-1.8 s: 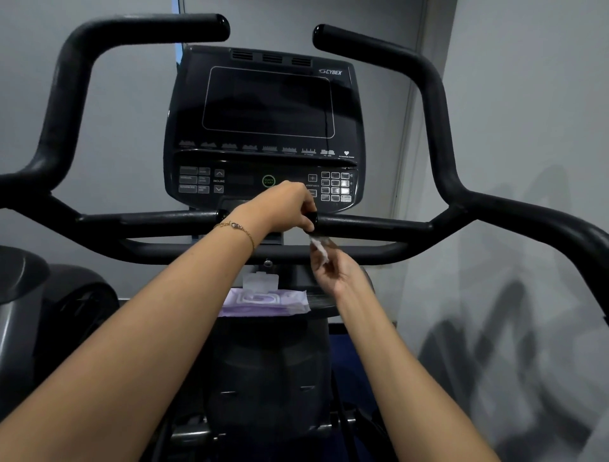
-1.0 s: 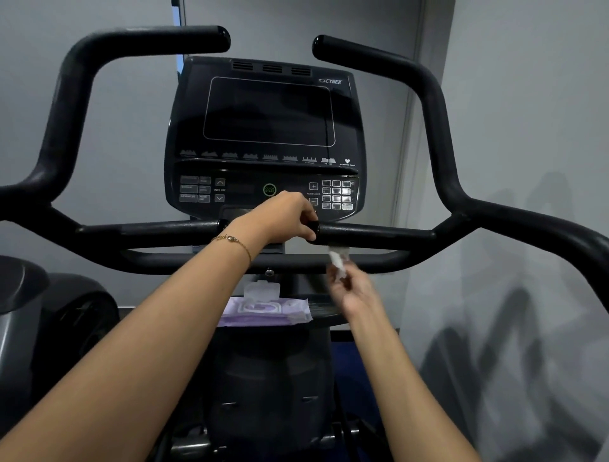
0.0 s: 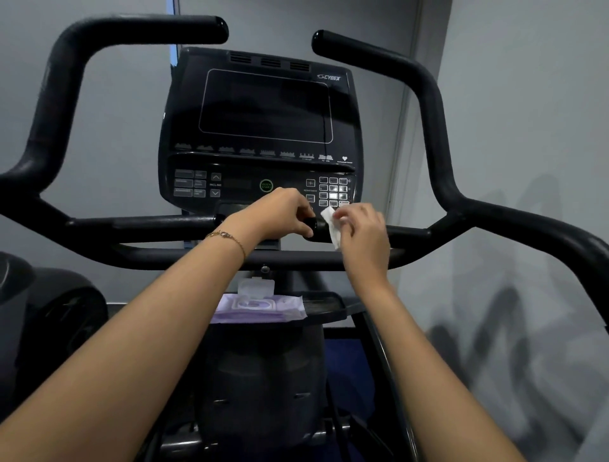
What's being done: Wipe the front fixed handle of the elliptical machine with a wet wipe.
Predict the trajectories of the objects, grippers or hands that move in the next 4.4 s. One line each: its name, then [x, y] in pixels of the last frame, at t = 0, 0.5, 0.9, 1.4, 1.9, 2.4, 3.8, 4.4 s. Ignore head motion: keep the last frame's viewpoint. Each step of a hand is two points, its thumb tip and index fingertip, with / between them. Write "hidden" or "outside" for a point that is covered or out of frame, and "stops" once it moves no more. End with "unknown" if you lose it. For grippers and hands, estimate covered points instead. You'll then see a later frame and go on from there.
white wet wipe: [331, 224] [339, 217] [342, 219] [337, 220] [364, 227] [396, 224] [396, 239] [396, 261]
right hand: [344, 219]/[334, 215] [347, 226]/[341, 214] [350, 229]/[345, 209] [349, 237]/[339, 214] [373, 236]/[370, 224] [403, 230]/[402, 221] [403, 251]/[406, 230] [388, 259]/[398, 254]

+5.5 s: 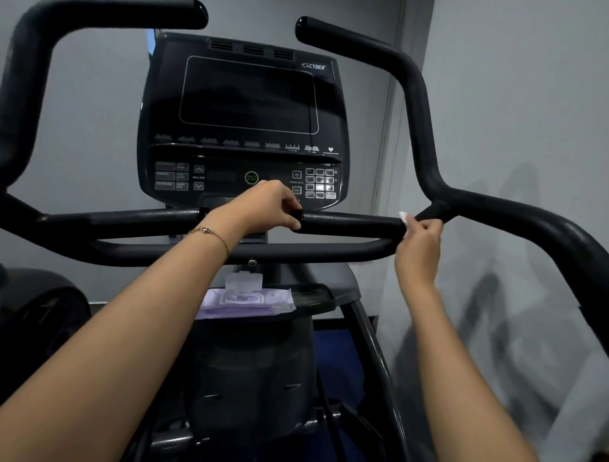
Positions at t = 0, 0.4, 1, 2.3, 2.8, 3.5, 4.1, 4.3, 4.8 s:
white wet wipe: [403, 218] [342, 213] [359, 212] [337, 210] [376, 215] [386, 258] [399, 251] [379, 254] [353, 247]
right hand: [408, 221]/[408, 217] [356, 226]/[347, 205] [369, 205]/[364, 206] [349, 205]/[338, 205] [383, 212]/[372, 210] [382, 262]/[386, 256] [390, 247]/[393, 242] [373, 253]/[377, 246] [343, 245]/[350, 238]

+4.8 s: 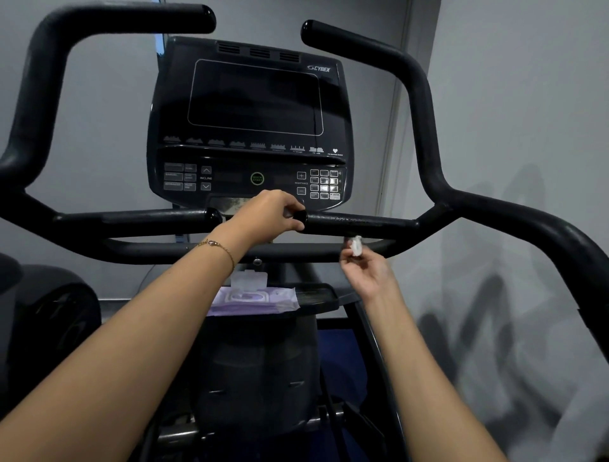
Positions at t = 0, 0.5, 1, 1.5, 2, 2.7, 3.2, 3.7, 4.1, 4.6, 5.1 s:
white wet wipe: [356, 247] [324, 253] [393, 238] [316, 213] [310, 210] [332, 211] [347, 211] [387, 219] [372, 219] [317, 212] [407, 222]
right hand: [346, 245]/[353, 239] [317, 253]/[323, 243] [389, 248]/[398, 229] [321, 229]/[318, 207] [317, 214]/[317, 203] [314, 207]/[307, 199] [358, 215]/[353, 205] [383, 219]/[388, 214] [376, 232]/[377, 213] [323, 223]/[324, 210] [412, 217]/[421, 225]

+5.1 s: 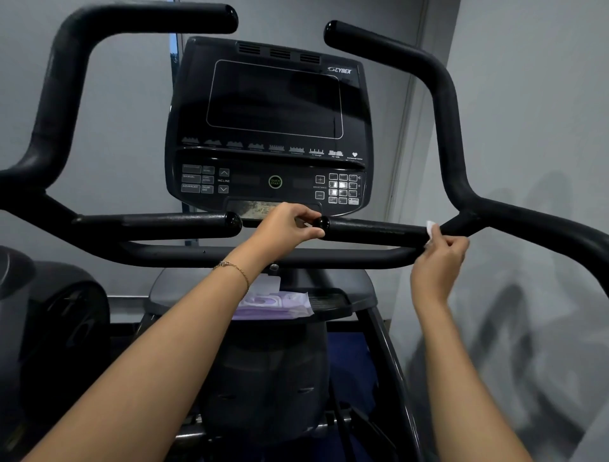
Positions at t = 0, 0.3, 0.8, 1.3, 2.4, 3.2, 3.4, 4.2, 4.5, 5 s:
white wet wipe: [430, 230] [323, 222] [339, 247] [224, 304] [151, 225] [121, 225] [65, 214] [32, 212] outside outside
left hand: [324, 231]/[321, 214] [323, 231]/[325, 220] [322, 230]/[318, 214] [212, 295]/[213, 296] [91, 228]/[100, 214] outside outside outside outside outside
right hand: [437, 225]/[444, 233] [326, 229]/[323, 219] [344, 255]/[340, 242] [242, 298]/[228, 290] [168, 220]/[162, 210] [142, 223]/[135, 214] [88, 213]/[86, 212] [21, 217]/[33, 205] outside outside

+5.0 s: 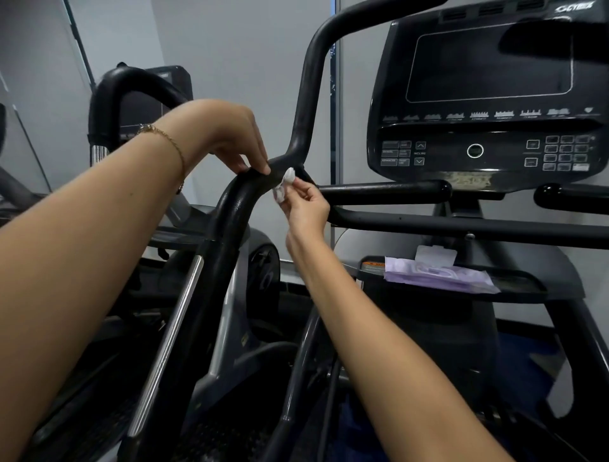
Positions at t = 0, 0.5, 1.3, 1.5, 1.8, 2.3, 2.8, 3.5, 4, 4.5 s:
white wet wipe: [285, 184] [275, 188] [250, 173] [227, 204] [240, 168] [279, 155] [311, 174] [362, 182] [407, 180] [395, 178]
left hand: [269, 171]/[268, 164] [271, 169]/[271, 161] [210, 231]/[215, 229] [228, 251]/[221, 245] [229, 254]/[215, 253] [268, 157]/[255, 161] [290, 155]/[293, 145] [293, 164]/[282, 144] [285, 153]/[288, 150] [288, 161]/[289, 163]
right hand: [283, 185]/[283, 180] [277, 185]/[272, 181] [252, 177]/[243, 161] [239, 208]/[225, 197] [235, 161]/[237, 162] [280, 150]/[273, 153] [317, 175]/[317, 186] [367, 172]/[374, 177] [414, 175]/[415, 183] [406, 175]/[406, 172]

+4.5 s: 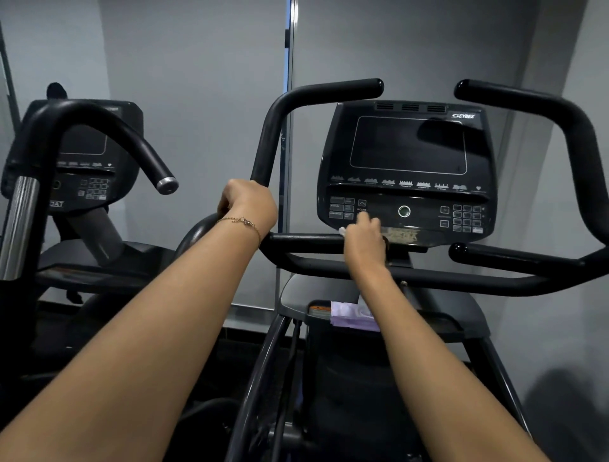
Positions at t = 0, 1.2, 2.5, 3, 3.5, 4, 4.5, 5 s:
white wet wipe: [343, 231] [290, 235] [268, 234] [286, 232] [278, 235] [363, 234] [351, 235] [316, 235]
left hand: [247, 210]/[247, 211] [243, 200]/[244, 197] [252, 213]/[243, 198] [245, 208]/[242, 198] [243, 202]/[244, 197] [282, 231]/[287, 228] [276, 227]/[292, 230] [274, 225]/[280, 227]
right hand: [352, 229]/[352, 226] [305, 241]/[296, 235] [280, 235]/[280, 241] [296, 235]/[293, 235] [293, 235]/[291, 233] [379, 233]/[376, 230] [368, 238]/[358, 230] [332, 241]/[324, 235]

